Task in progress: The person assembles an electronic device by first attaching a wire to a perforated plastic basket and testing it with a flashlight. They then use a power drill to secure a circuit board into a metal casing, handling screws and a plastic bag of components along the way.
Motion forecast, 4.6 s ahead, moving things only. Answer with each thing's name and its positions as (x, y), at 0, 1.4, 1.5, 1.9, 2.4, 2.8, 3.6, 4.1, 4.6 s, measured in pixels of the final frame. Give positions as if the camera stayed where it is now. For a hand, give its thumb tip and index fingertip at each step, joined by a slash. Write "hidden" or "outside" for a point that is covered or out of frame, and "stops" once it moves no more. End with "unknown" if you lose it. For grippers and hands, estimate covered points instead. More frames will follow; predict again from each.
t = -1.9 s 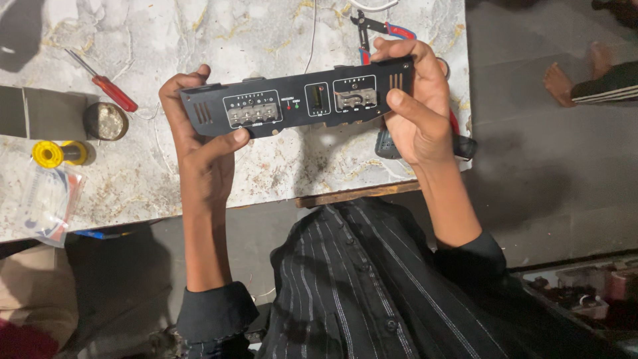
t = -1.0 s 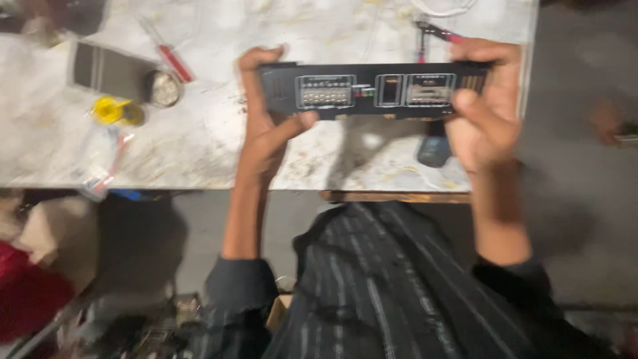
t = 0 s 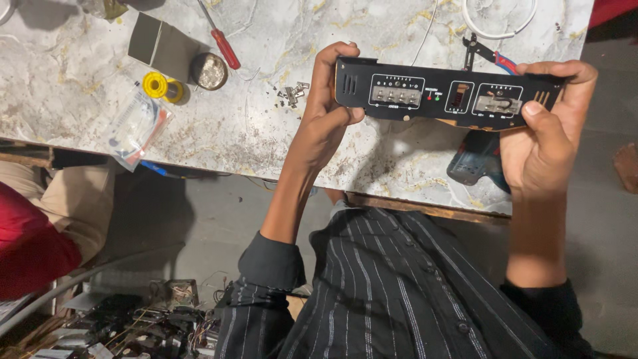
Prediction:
orange and black amplifier casing with circuit board: (446, 96) (446, 96) (446, 95) (446, 94) (445, 93) (459, 90) (409, 93) (392, 90) (391, 95)
left hand: (360, 118)/(352, 50) (357, 87)/(354, 55) (356, 87)/(352, 53) (357, 88)/(354, 55) (403, 128)/(337, 41) (417, 129)/(352, 43) (416, 129)/(366, 44) (418, 129)/(364, 46) (419, 130)/(366, 50)
right hand: (528, 108)/(558, 76) (531, 107)/(560, 72) (531, 105)/(560, 73) (531, 106)/(561, 69) (546, 100)/(562, 52) (602, 95)/(573, 59) (317, 111)/(307, 98) (320, 95)/(313, 92) (309, 97)/(304, 83)

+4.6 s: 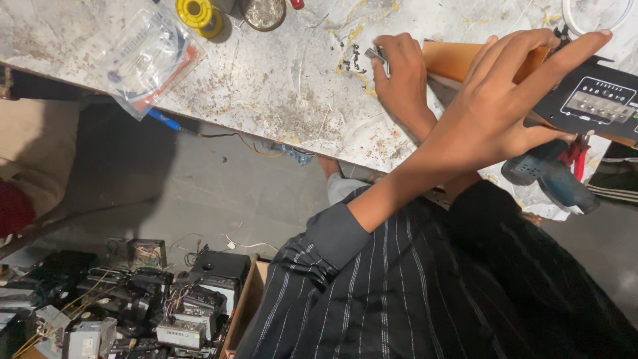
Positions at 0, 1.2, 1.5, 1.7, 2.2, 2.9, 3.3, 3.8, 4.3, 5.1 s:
orange and black amplifier casing with circuit board: (580, 96) (573, 93) (573, 94) (572, 95) (576, 94) (577, 95) (575, 97) (575, 97) (573, 96) (617, 117)
bunch of small metal clips: (379, 58) hidden hidden hidden (382, 62) (374, 76) (380, 75) (377, 77) hidden hidden
left hand: (577, 139)/(605, 37) (582, 139)/(605, 34) (583, 136)/(604, 33) (583, 137)/(603, 32) (582, 135)/(603, 33) (583, 135)/(611, 33) (584, 133)/(612, 32) (583, 133)/(610, 33) (584, 136)/(603, 30) (546, 140)/(555, 49)
right hand: (377, 64)/(378, 46) (377, 52)/(368, 50) (372, 55)/(358, 57) (370, 53)/(354, 53) (398, 54)/(383, 46) (383, 71)/(384, 66) (392, 64)/(394, 63) (387, 66)/(386, 64) (368, 59)/(365, 57) (374, 84)/(376, 78)

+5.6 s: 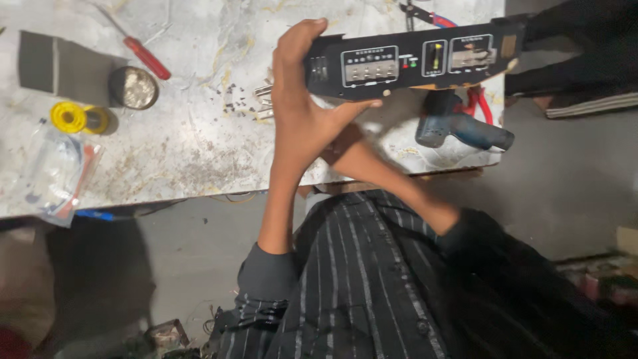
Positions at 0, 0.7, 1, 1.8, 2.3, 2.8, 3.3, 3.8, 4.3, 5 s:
orange and black amplifier casing with circuit board: (413, 63) (415, 59) (407, 58) (412, 72) (398, 82) (397, 83) (401, 77) (400, 74) (400, 72) (405, 74)
left hand: (380, 103)/(319, 31) (391, 95)/(332, 19) (392, 96)/(334, 16) (387, 110)/(332, 36) (369, 116)/(314, 50) (363, 120)/(306, 55) (367, 123)/(309, 56) (369, 119)/(312, 49) (366, 113)/(305, 44) (369, 116)/(310, 45)
right hand: (325, 147)/(320, 138) (327, 139)/(328, 131) (306, 129)/(305, 122) (391, 102)/(341, 48) (375, 112)/(343, 87) (299, 150)/(292, 138) (410, 158)/(428, 85) (392, 172)/(419, 85) (398, 177)/(418, 86) (405, 170)/(422, 82)

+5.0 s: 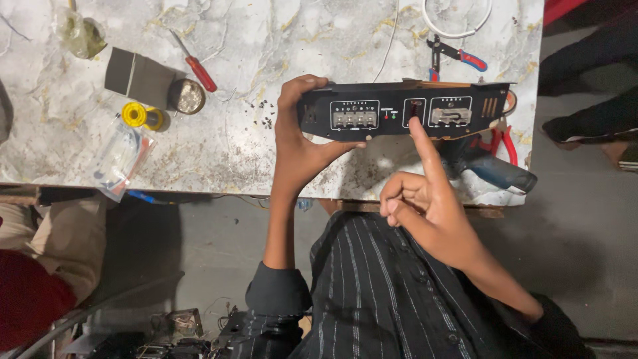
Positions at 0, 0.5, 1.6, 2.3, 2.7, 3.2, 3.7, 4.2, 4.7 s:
orange and black amplifier casing with circuit board: (401, 112) (404, 111) (398, 113) (391, 114) (391, 113) (382, 138) (380, 152) (378, 162) (394, 172)
left hand: (367, 146)/(313, 79) (368, 144)/(315, 80) (367, 146)/(312, 83) (365, 150)/(305, 90) (365, 154)/(302, 90) (354, 194)/(292, 135) (353, 239)/(320, 194) (334, 195)/(337, 207) (329, 216)/(324, 218)
right hand: (390, 202)/(417, 121) (394, 198)/(418, 117) (527, 106)/(541, 102) (451, 131)/(487, 81) (456, 140)/(489, 84) (462, 128)/(432, 143) (432, 179)/(422, 172) (430, 193)/(421, 174) (450, 223)/(452, 212)

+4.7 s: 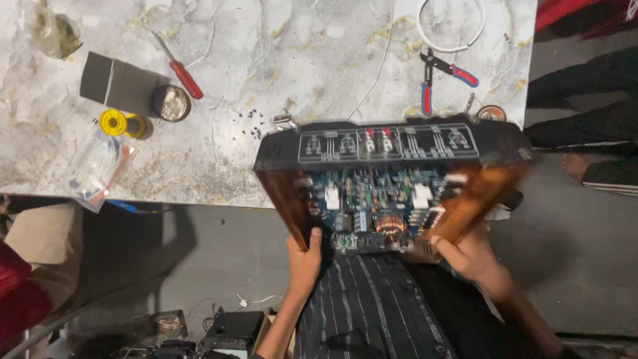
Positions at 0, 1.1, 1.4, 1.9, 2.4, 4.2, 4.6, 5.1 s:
orange and black amplifier casing with circuit board: (383, 184) (446, 253) (428, 272) (395, 200) (360, 135) (372, 149) (374, 150) (378, 167)
left hand: (317, 227)/(312, 228) (332, 257)/(329, 251) (316, 273)/(313, 270) (308, 238)/(309, 241) (277, 159)/(274, 185) (408, 96)/(425, 69) (326, 177)/(320, 170) (363, 212)/(362, 205)
right hand: (436, 238)/(438, 227) (463, 269)/(459, 262) (476, 294)/(473, 285) (440, 258)/(441, 248) (395, 200)/(393, 189) (315, 166)/(295, 164) (319, 239)/(321, 227) (396, 236)/(407, 239)

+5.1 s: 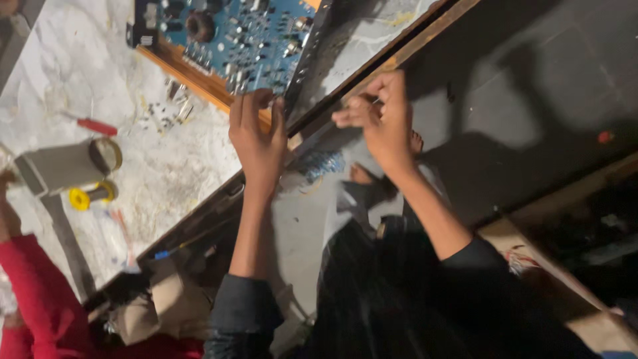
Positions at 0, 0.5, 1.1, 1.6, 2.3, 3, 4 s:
orange and black amplifier casing with circuit board: (239, 35) (246, 31) (235, 31) (235, 34) (230, 27) (228, 19) (242, 28)
small black screw: hidden (310, 88) (304, 67) (299, 64) (300, 66) (307, 70) (321, 76)
left hand: (282, 100)/(270, 93) (288, 88)/(275, 70) (291, 82)/(278, 64) (293, 82)/(282, 62) (292, 83)/(282, 59) (295, 87)/(286, 64) (301, 90)/(292, 64)
right hand: (355, 98)/(371, 90) (315, 90)/(319, 85) (310, 71)/(324, 59) (303, 66)/(328, 51) (303, 68)/(325, 51) (311, 78)/(312, 72) (323, 81)/(324, 78)

